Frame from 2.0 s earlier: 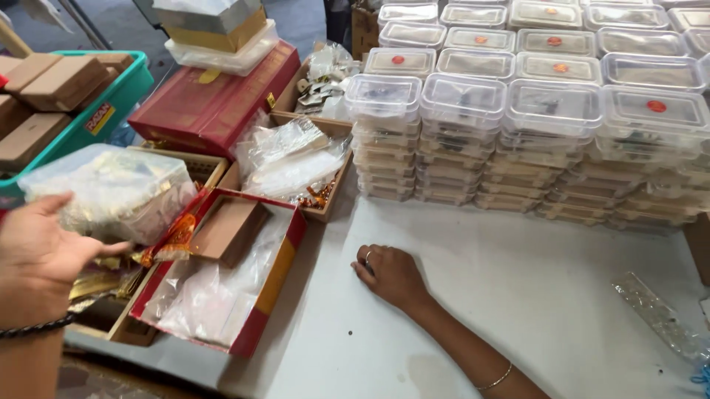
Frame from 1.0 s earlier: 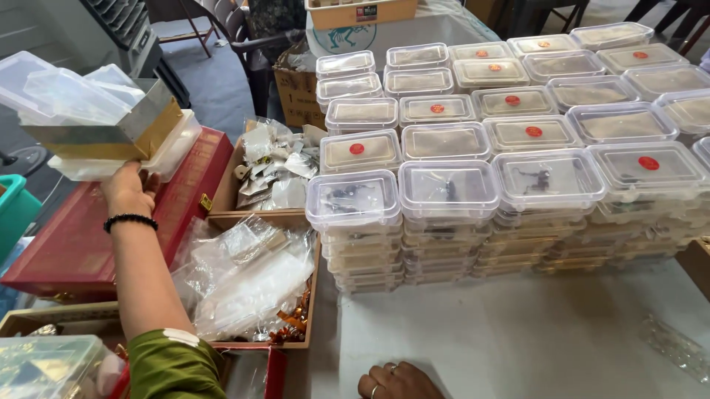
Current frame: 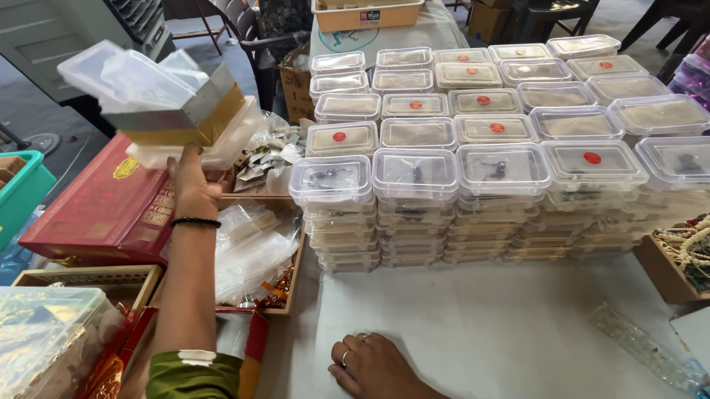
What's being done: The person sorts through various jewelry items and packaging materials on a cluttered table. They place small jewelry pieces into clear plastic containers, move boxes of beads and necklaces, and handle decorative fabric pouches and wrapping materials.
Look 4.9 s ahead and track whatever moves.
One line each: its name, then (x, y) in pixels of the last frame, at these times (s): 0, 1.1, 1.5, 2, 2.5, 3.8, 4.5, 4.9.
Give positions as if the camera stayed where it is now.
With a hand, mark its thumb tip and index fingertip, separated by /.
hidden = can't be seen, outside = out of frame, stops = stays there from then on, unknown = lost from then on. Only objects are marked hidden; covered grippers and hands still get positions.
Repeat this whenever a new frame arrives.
silver-gold box stacked with clear plastic cases: (180, 116) (254, 152) stops
large red hinged case: (109, 205) (109, 205) (109, 205) (109, 205) (131, 180) (103, 176) (110, 173) (110, 173)
teal drawstring pouches: hidden hidden hidden hidden hidden (158, 226) (142, 227) (144, 216)
left hand: (202, 139)/(175, 153) (226, 167)/(238, 172) (195, 206)/(182, 169) (208, 182)/(210, 174) (209, 174)/(198, 175) (12, 187)/(3, 181) (186, 210)/(198, 199) (135, 202)/(131, 193)
right hand: (334, 371)/(345, 363) (338, 377)/(350, 368) (339, 370)/(348, 361) (336, 370)/(345, 362) (338, 370)/(349, 364) (343, 359)/(353, 355) stops

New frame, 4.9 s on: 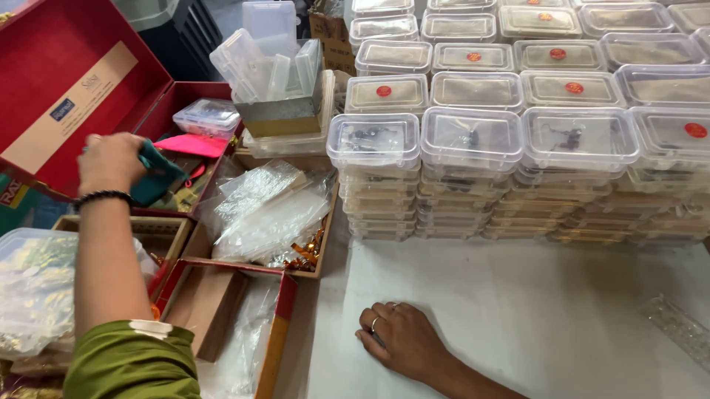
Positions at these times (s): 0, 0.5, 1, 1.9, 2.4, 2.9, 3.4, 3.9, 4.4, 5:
clear hinged plastic jewelry container: (47, 290) (47, 290) (47, 290) outside outside (470, 366) outside stops
teal drawstring pouches: (155, 174) (110, 141) (174, 210) (234, 331) (221, 371) outside stops
white pouch with gold floral print: hidden hidden hidden hidden hidden (462, 394) outside (494, 383) outside (676, 381)
green pouches with gold print: hidden hidden hidden hidden hidden hidden hidden hidden (485, 309) (512, 348)
bunch of pink, yellow and green pouches: (194, 150) (178, 151) (159, 214) stops
left hand: (145, 158)/(142, 149) (86, 112)/(70, 118) (184, 191)/(180, 172) (242, 291)/(225, 263) (240, 295)/(220, 279) (274, 321)/(238, 291) outside/(448, 329) (439, 271)/(422, 258) (456, 303)/(451, 273) (499, 334)/(468, 294)
right hand: (361, 335)/(370, 329) (361, 332)/(371, 328) (362, 329)/(373, 323) (93, 334)/(94, 226) (90, 325)/(86, 238) (534, 372)/(512, 297) (599, 374)/(565, 281) (512, 325)/(512, 287) outside (637, 269)/(643, 254)

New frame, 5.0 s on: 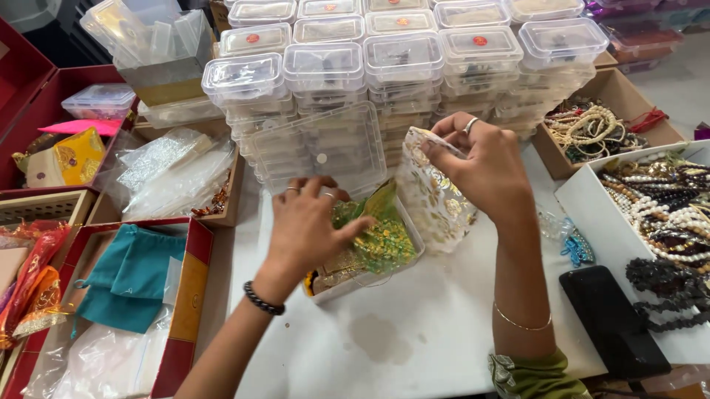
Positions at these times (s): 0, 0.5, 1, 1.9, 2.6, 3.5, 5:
white pouch with gold floral print: (433, 191) (476, 185) (440, 138) hidden hidden hidden hidden
green pouches with gold print: (379, 231) (370, 195) (375, 194) (422, 171) (431, 168) (449, 157) (453, 177)
left hand: (366, 219)/(346, 199) (360, 171)/(343, 174) (378, 131)/(360, 127) (381, 168)/(387, 159) (380, 186)/(372, 199) (366, 178)/(377, 192) (428, 179)/(419, 154)
right hand: (428, 142)/(437, 135) (474, 145)/(482, 113) (411, 171)/(429, 123) (458, 136)/(441, 124) (431, 156)/(438, 139) (451, 136)/(463, 115) (470, 164)/(461, 149)

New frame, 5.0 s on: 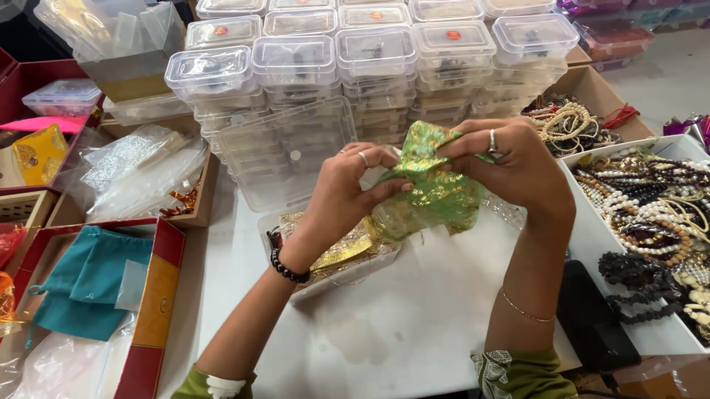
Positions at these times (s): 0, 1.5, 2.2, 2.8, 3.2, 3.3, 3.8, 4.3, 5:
white pouch with gold floral print: hidden hidden hidden (337, 220) (277, 158) (280, 162) (306, 158) (309, 250) (139, 217)
green pouches with gold print: (430, 183) (437, 173) (409, 170) (297, 136) (217, 115) (225, 112) (249, 111) (255, 211) (80, 160)
sheer gold pouches: (342, 246) (313, 198) (333, 177) (281, 251) (249, 218) (251, 217) (263, 213) (222, 229) (166, 250)
left hand: (406, 185)/(396, 160) (299, 192)/(293, 181) (319, 159)/(319, 152) (291, 166)/(295, 144) (217, 146)/(224, 131) (222, 147)/(231, 135) (248, 152)/(254, 141) (252, 221)/(265, 219) (85, 220)/(90, 205)
right hand: (448, 170)/(439, 154) (438, 149)/(465, 93) (417, 138)/(433, 131) (371, 157)/(348, 164) (272, 274)/(229, 254) (266, 270)/(223, 258) (304, 278)/(295, 276) (388, 172)/(357, 170) (277, 192)/(274, 173)

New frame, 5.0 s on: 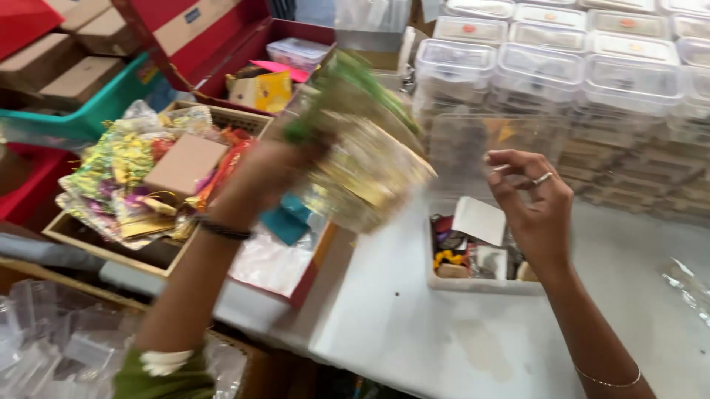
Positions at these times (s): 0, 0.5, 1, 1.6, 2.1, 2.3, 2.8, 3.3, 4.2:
clear hinged plastic jewelry container: (486, 246) (486, 246) (486, 246) (486, 246) (486, 246) (486, 246) (522, 256) (570, 247) (636, 256)
white pouch with gold floral print: (361, 155) (161, 130) (154, 142) (144, 177) hidden hidden hidden hidden hidden
green pouches with gold print: (338, 98) (107, 160) (113, 170) (161, 134) stops
sheer gold pouches: (372, 188) (159, 153) (146, 161) (156, 199) hidden hidden hidden hidden hidden
small brown cardboard box: (185, 165) (183, 185) (196, 165) (148, 128) (175, 167) stops
clear packet with blue beads: (688, 286) (688, 286) (688, 286) (688, 286) (688, 286) (688, 286) (688, 286) outside outside
left hand: (322, 144)/(325, 134) (122, 170)/(131, 161) (136, 177)/(140, 171) (105, 166)/(84, 154) (155, 175)/(154, 182) (373, 261)/(350, 200) (484, 286)/(468, 233) (530, 282)/(513, 227) (593, 288)/(555, 234)
right hand: (485, 173)/(486, 156) (209, 167)/(179, 165) (217, 154)/(196, 141) (160, 172)/(167, 124) (433, 161)/(440, 144) (543, 190)/(549, 190) (577, 211)/(569, 206) (679, 288)/(704, 273) outside

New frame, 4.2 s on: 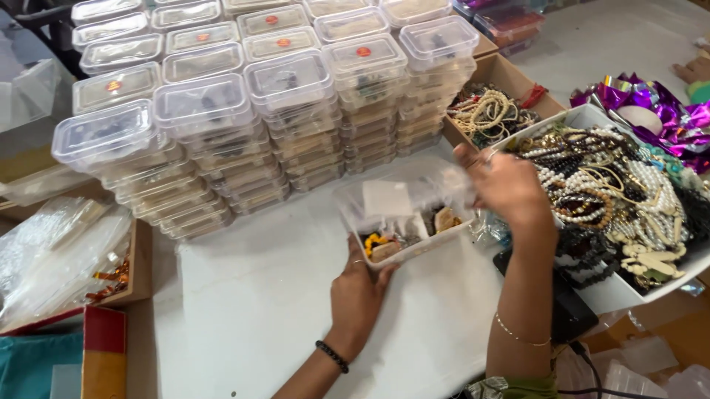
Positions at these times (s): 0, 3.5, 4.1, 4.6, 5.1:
clear hinged plastic jewelry container: (408, 216) (432, 220) stops
left hand: (393, 267)/(345, 236) outside outside outside outside

